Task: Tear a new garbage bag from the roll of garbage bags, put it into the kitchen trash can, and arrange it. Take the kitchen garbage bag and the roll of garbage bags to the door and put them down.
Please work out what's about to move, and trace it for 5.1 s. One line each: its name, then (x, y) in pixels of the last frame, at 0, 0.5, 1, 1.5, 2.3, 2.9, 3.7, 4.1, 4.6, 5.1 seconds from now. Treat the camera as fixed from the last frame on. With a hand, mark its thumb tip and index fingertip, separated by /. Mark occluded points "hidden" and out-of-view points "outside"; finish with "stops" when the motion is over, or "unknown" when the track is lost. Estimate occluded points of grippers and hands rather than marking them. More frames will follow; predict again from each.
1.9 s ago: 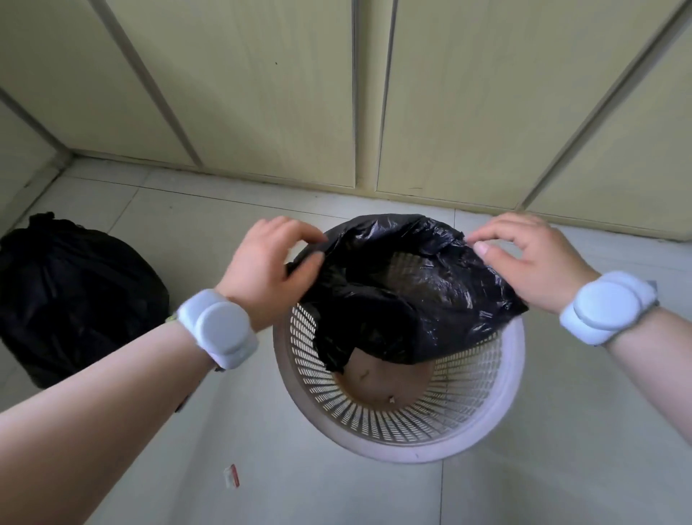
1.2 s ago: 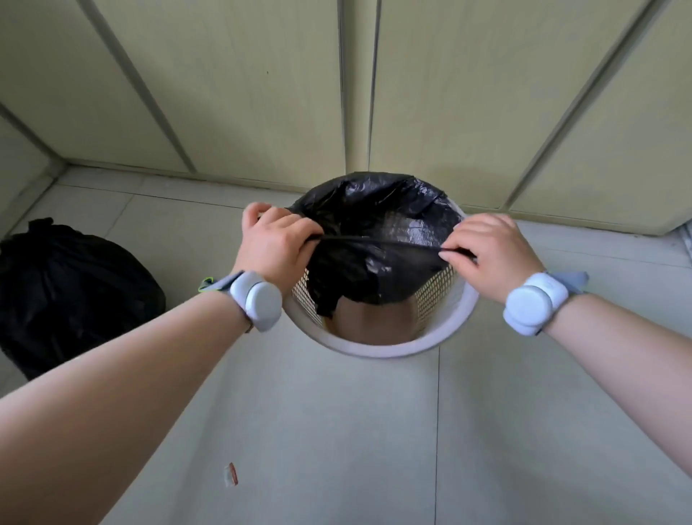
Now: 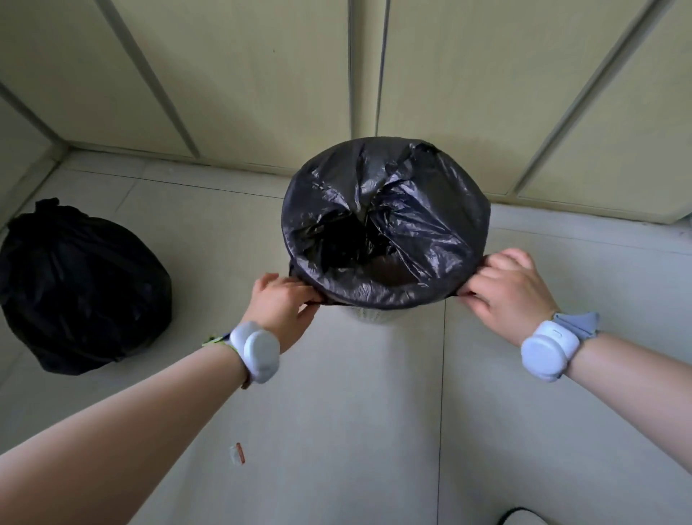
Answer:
black garbage bag liner: (385, 224) (385, 233) (390, 245) (386, 247) (385, 246) (433, 208) stops
white perforated trash can: (383, 265) (384, 258) (390, 259) (386, 261) (384, 256) (431, 247) stops
thin black roll of garbage bags: hidden hidden hidden hidden hidden (163, 362) (180, 374) (114, 377) outside outside
left hand: (315, 294)/(325, 299) (320, 217)/(303, 184) (352, 216)/(354, 188) (354, 283)/(328, 251) (300, 183)/(304, 154) (200, 267)/(197, 218) (107, 404)/(111, 369) (119, 376)/(134, 376) outside/(3, 280) outside
right hand: (461, 290)/(464, 293) (471, 196)/(480, 211) (496, 174)/(485, 163) (412, 259)/(454, 268) (463, 186)/(456, 147) (256, 234)/(237, 174) (203, 369)/(196, 357) (134, 383)/(135, 380) (90, 280)/(82, 261) (41, 250)/(29, 224)

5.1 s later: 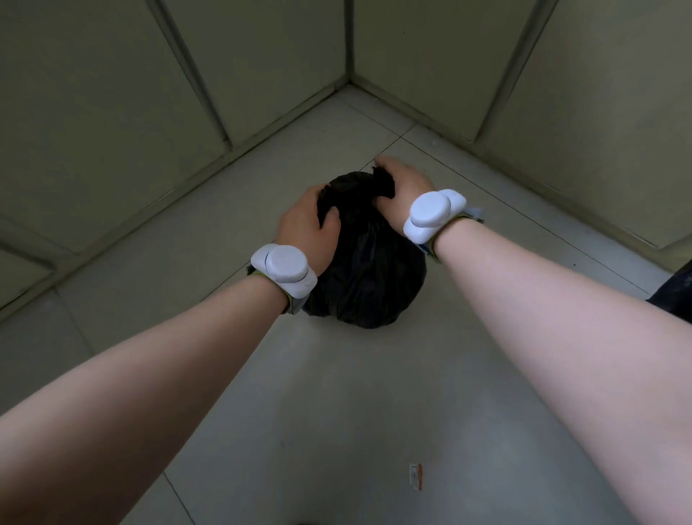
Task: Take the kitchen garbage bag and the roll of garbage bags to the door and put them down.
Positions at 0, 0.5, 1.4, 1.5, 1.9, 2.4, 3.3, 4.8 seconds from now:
full tied black garbage bag: (365, 251) (390, 247) hidden hidden hidden hidden hidden hidden
thin black roll of garbage bags: (324, 206) (335, 163) hidden hidden hidden hidden hidden hidden
left hand: (331, 204)/(331, 184) (336, 179)/(335, 155) unknown
right hand: (379, 193)/(374, 161) (454, 199)/(430, 184) unknown

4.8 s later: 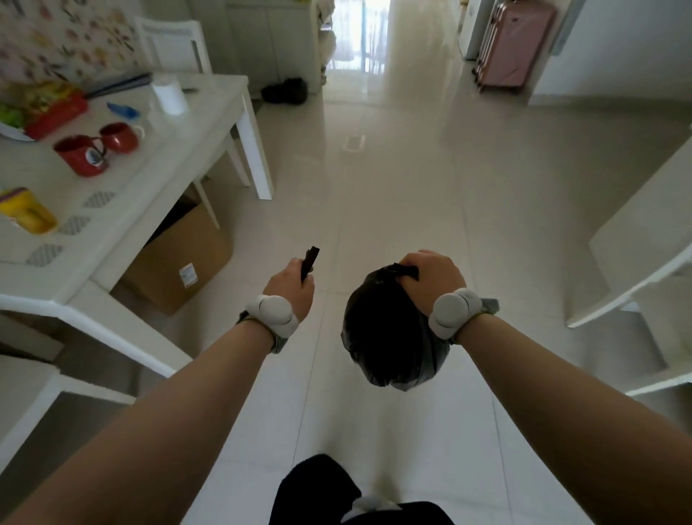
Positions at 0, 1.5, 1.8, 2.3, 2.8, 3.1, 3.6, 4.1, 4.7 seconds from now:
full tied black garbage bag: (391, 328) (331, 71) (316, 48) (315, 27) (289, 16) (277, 9) (262, 4) (245, 7) (239, 17)
thin black roll of garbage bags: (308, 263) (298, 59) (289, 40) (286, 22) (264, 14) (257, 9) (242, 6) (229, 7) (229, 21)
left hand: (307, 271)/(307, 268) (299, 59)/(297, 67) (290, 39)/(288, 44) (287, 21)/(286, 26) (264, 13)/(264, 18) (257, 7)/(256, 13) (242, 4)/(242, 9) (228, 6)/(228, 10) (229, 20)/(229, 24)
right hand: (400, 268)/(396, 268) (338, 53)/(337, 58) (325, 33)/(326, 38) (315, 17)/(315, 21) (293, 7)/(292, 11) (282, 2)/(281, 5) (264, 0)/(264, 3) (250, 3)/(249, 5) (243, 17)/(241, 18)

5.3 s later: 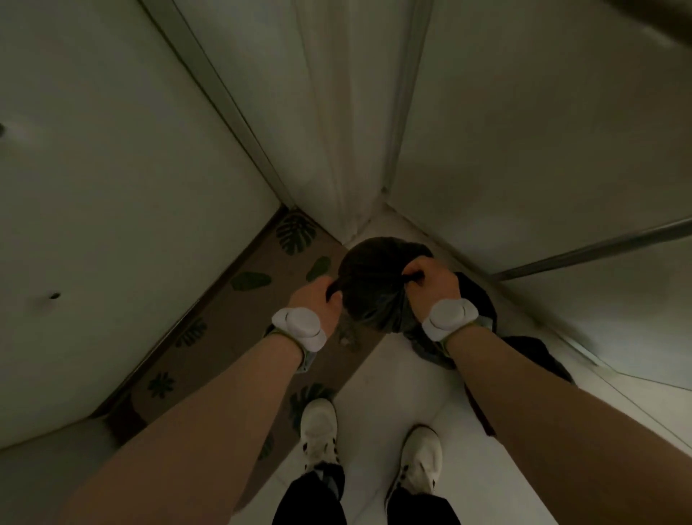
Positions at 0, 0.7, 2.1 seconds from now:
full tied black garbage bag: (381, 281) (381, 266) (534, 227)
thin black roll of garbage bags: (333, 288) (345, 278) outside
left hand: (339, 290)/(335, 284) (350, 275)/(346, 272) (673, 19)/outside
right hand: (412, 281)/(404, 277) (395, 282)/(398, 265) outside

